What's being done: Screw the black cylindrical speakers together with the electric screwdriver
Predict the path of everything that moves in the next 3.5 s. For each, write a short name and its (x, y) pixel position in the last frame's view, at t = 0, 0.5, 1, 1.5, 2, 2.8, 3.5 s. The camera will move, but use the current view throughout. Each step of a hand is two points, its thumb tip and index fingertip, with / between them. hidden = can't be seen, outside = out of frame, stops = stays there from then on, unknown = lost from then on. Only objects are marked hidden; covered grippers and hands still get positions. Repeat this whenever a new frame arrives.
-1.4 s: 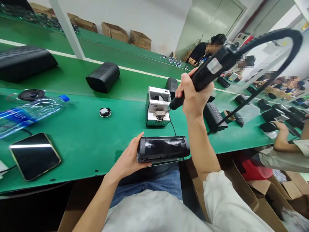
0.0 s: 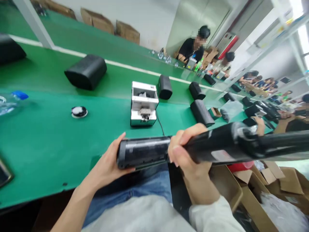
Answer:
black electric screwdriver: (217, 144) (212, 144) (216, 137) (171, 64) (178, 63) (178, 65) (283, 158)
black cylindrical speaker: (147, 152) (145, 152) (149, 149) (150, 148) (150, 148) (149, 147) (145, 146)
right hand: (175, 147)/(187, 142) (175, 145)/(186, 141) (182, 145)/(191, 136) (149, 55)/(157, 68) (157, 64)/(162, 71) (160, 58)/(164, 69) (244, 138)/(266, 140)

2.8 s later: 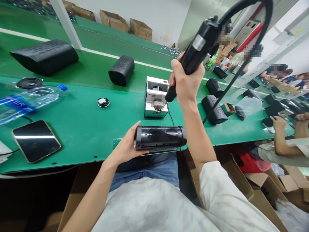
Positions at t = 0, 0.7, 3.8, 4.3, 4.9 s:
black electric screwdriver: (193, 57) (289, 135) (202, 134) (215, 129) (226, 117)
black cylindrical speaker: (160, 137) (158, 137) (125, 66) stops
black cylindrical speaker: (122, 70) (122, 70) hidden hidden (167, 126)
right hand: (177, 51)/(178, 62) (252, 119)/(274, 121) (203, 124)/(197, 125) (217, 123)/(214, 122) (229, 110)/(231, 111)

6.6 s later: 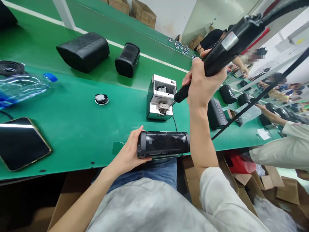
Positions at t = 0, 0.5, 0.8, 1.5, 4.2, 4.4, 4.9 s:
black electric screwdriver: (220, 57) (215, 65) (217, 80) (200, 75) hidden (288, 61) (222, 62)
right hand: (198, 47)/(202, 58) (194, 62)/(199, 62) (209, 68)/(212, 64) (165, 72)/(172, 71) unknown

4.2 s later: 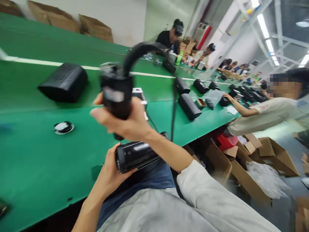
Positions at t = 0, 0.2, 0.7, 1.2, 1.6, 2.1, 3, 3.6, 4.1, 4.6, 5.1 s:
black electric screwdriver: hidden (174, 66) (154, 69) (159, 82) (148, 80) (139, 107) (167, 69) (154, 63) (150, 67) (179, 85) (175, 92)

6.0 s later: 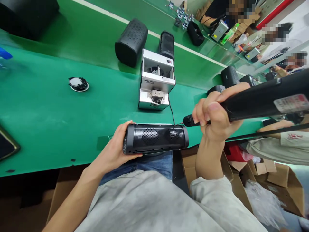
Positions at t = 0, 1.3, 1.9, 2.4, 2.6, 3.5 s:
black electric screwdriver: (246, 103) outside (301, 89) (252, 107) (259, 102) (227, 12)
right hand: (207, 101)/(218, 103) (302, 54)/outside (251, 85)/(268, 82) (222, 103)/(236, 106) (222, 101)/(233, 104) outside/(199, 16)

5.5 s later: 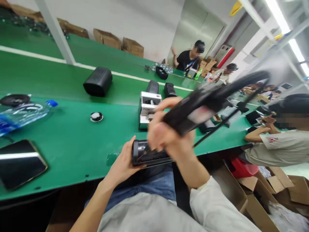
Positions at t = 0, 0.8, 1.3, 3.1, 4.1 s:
black electric screwdriver: (188, 115) (175, 83) (178, 81) (177, 140) (199, 145)
left hand: (144, 162)/(136, 136) (143, 164)/(136, 136) (143, 164)/(135, 136) (146, 166)/(138, 137) (142, 131)/(136, 134)
right hand: (146, 134)/(157, 112) (162, 78)/(167, 85) (166, 76)/(167, 83) (160, 141)/(167, 137) (210, 138)/(201, 137)

